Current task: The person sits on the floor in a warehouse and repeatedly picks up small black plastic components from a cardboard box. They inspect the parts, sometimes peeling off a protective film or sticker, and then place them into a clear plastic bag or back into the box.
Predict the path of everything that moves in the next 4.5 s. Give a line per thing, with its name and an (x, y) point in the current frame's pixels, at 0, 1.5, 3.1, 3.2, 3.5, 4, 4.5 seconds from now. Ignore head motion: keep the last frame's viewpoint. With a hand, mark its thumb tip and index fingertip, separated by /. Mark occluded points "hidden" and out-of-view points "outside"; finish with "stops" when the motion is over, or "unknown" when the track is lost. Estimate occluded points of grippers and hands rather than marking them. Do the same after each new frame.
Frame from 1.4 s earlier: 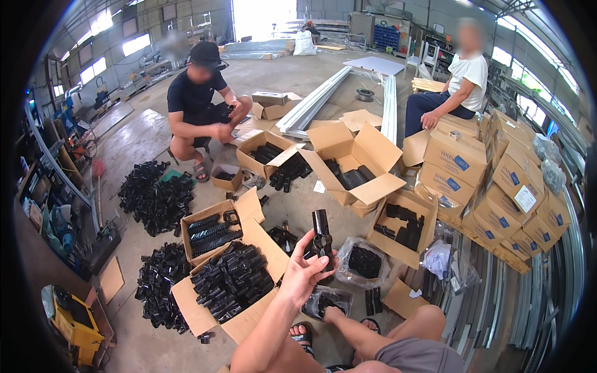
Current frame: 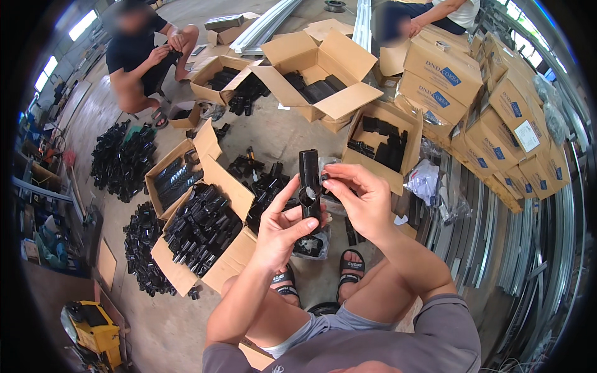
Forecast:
black tubular pipe joint: (310, 186) (316, 191) (279, 184) (278, 185) (296, 185) (320, 201) (321, 201)
left hand: (316, 222)/(298, 176) (320, 228)/(303, 184) (286, 199)/(279, 186) (286, 200)/(280, 190) (300, 204)/(296, 197) (324, 222)/(309, 203) (324, 226)/(316, 216)
right hand: (330, 184)/(327, 172) (330, 189)/(333, 187) (296, 225)/(300, 197) (295, 224)/(299, 197) (313, 195)/(320, 190) (336, 182)/(335, 187) (328, 193)/(327, 179)

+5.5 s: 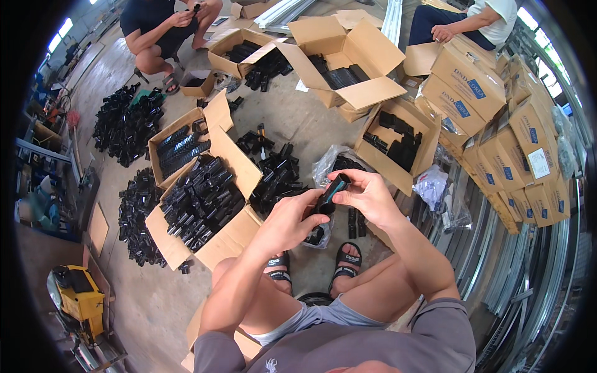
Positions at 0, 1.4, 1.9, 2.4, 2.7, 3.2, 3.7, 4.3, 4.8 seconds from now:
black tubular pipe joint: (327, 197) (312, 188) (310, 189) (320, 191) (328, 203) (324, 204) (325, 199) (291, 167) (289, 164)
small metal nut: hidden hidden hidden (342, 166) (336, 190) (328, 197) (335, 184) hidden hidden
left hand: (327, 219)/(325, 195) (303, 207)/(302, 179) (302, 209)/(301, 179) (304, 211)/(308, 186) (315, 219)/(321, 194) (316, 220)/(320, 194) (316, 217)/(321, 189) (292, 184)/(281, 155) (292, 181)/(281, 150)
right hand: (333, 198)/(331, 179) (364, 187)/(363, 185) (357, 186)/(356, 186) (348, 172)/(339, 164) (339, 193)/(340, 184) (335, 202)/(336, 197) (344, 186)/(344, 178) (316, 231)/(316, 228) (315, 237)/(313, 233)

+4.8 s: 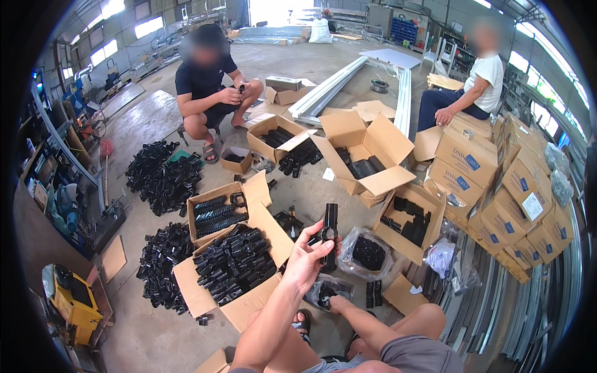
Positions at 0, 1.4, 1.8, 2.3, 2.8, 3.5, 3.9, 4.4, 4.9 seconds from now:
black tubular pipe joint: (329, 233) (360, 249) (360, 249) (360, 250) (361, 252) (361, 251) (361, 250) (361, 250) (365, 253)
left hand: (332, 244)/(322, 223) (362, 264)/(353, 240) (363, 264)/(355, 241) (362, 265)/(355, 243) (363, 268)/(356, 244) (363, 269)/(354, 244) (362, 267)/(354, 243) (363, 268)/(355, 244) (365, 271)/(359, 248)
right hand: (334, 308)/(332, 305) (373, 247)/(375, 241) (375, 248)/(374, 241) (376, 248)/(378, 241) (375, 248)/(380, 244) (378, 246)/(378, 241) (376, 249)/(375, 241) (376, 248)/(374, 242) (379, 245)/(378, 254)

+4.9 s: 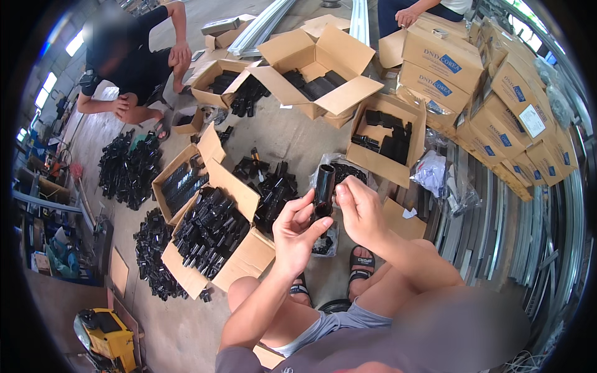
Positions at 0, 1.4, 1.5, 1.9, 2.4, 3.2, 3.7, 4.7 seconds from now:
black tubular pipe joint: (324, 198) (320, 200) (324, 201) (329, 203) (335, 199) (329, 194) (316, 194) (202, 241)
left hand: (328, 222)/(314, 193) (327, 224)/(312, 194) (329, 225)/(315, 195) (331, 227)/(318, 197) (336, 225)/(325, 197) (333, 212)/(320, 187) (321, 210)/(307, 184) (205, 238)/(197, 236)
right hand: (338, 187)/(341, 196) (340, 195)/(342, 195) (339, 196)/(341, 194) (341, 194)/(342, 196) (342, 188)/(336, 172) (346, 193)/(345, 186) (349, 181)/(343, 184) (371, 216)/(368, 213)

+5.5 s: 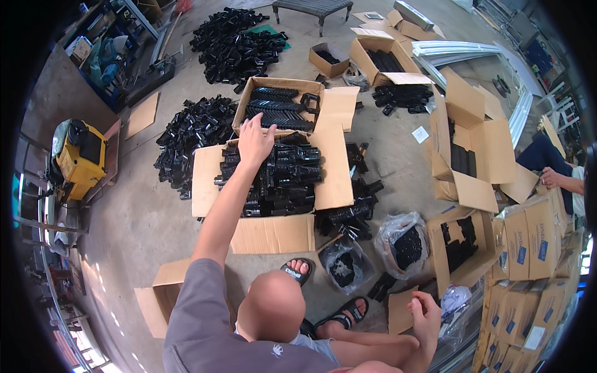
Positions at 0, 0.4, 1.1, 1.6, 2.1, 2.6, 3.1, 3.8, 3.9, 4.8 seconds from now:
stack of nested black brackets: (292, 123) (292, 127) (295, 127) (296, 127) (296, 125) (297, 121) (299, 122) (295, 99) (298, 97) (401, 203)
left hand: (274, 127)/(259, 115) (295, 124)/(281, 120) (304, 135)/(284, 116) (306, 133)/(286, 116) (304, 133)/(285, 116) (303, 131)/(288, 119) (309, 134)/(295, 123) (299, 88)/(285, 87) (303, 87)/(290, 86) (407, 204)/(392, 202)
right hand: (415, 301)/(414, 295) (414, 294)/(413, 288) (411, 282)/(410, 277) (412, 284)/(410, 279) (413, 284)/(412, 279) (412, 282)/(411, 277) (412, 286)/(412, 280) (409, 287)/(410, 282) (409, 286)/(410, 281) (405, 298)/(409, 282)

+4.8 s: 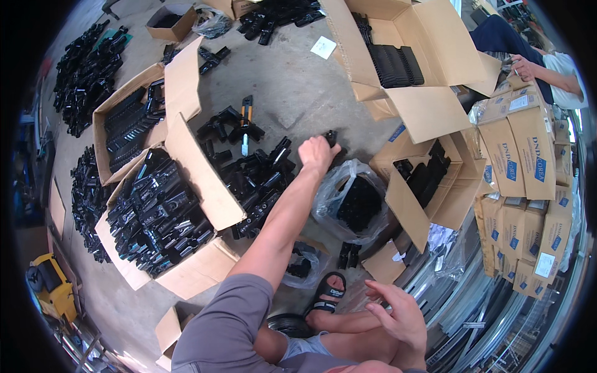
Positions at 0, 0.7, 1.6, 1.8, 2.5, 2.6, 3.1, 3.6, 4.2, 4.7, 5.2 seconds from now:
stack of nested black brackets: (332, 146) (337, 147) (328, 135) (318, 146) (321, 140) stops
black joint bracket halves: hidden hidden hidden hidden (312, 155) (312, 154) (346, 177) (380, 347) (352, 336) (352, 338) (364, 340)
left hand: (340, 146)/(321, 150) (349, 131)/(323, 130) (328, 119)/(308, 128) (323, 132)/(300, 138) (310, 166)/(314, 160) (310, 167)/(312, 163) (349, 191)/(337, 179) (373, 357)/(367, 355) (331, 356)/(337, 343) (331, 341)/(343, 317) (348, 355)/(365, 328)
right hand: (368, 309)/(369, 284) (369, 325)/(372, 297) (380, 354)/(384, 332) (384, 349)/(386, 326) (377, 352)/(380, 331) (378, 351)/(380, 329) (365, 358)/(371, 338) (387, 362)/(390, 317) (378, 320)/(377, 311) (353, 344)/(356, 341) (363, 344)/(366, 328)

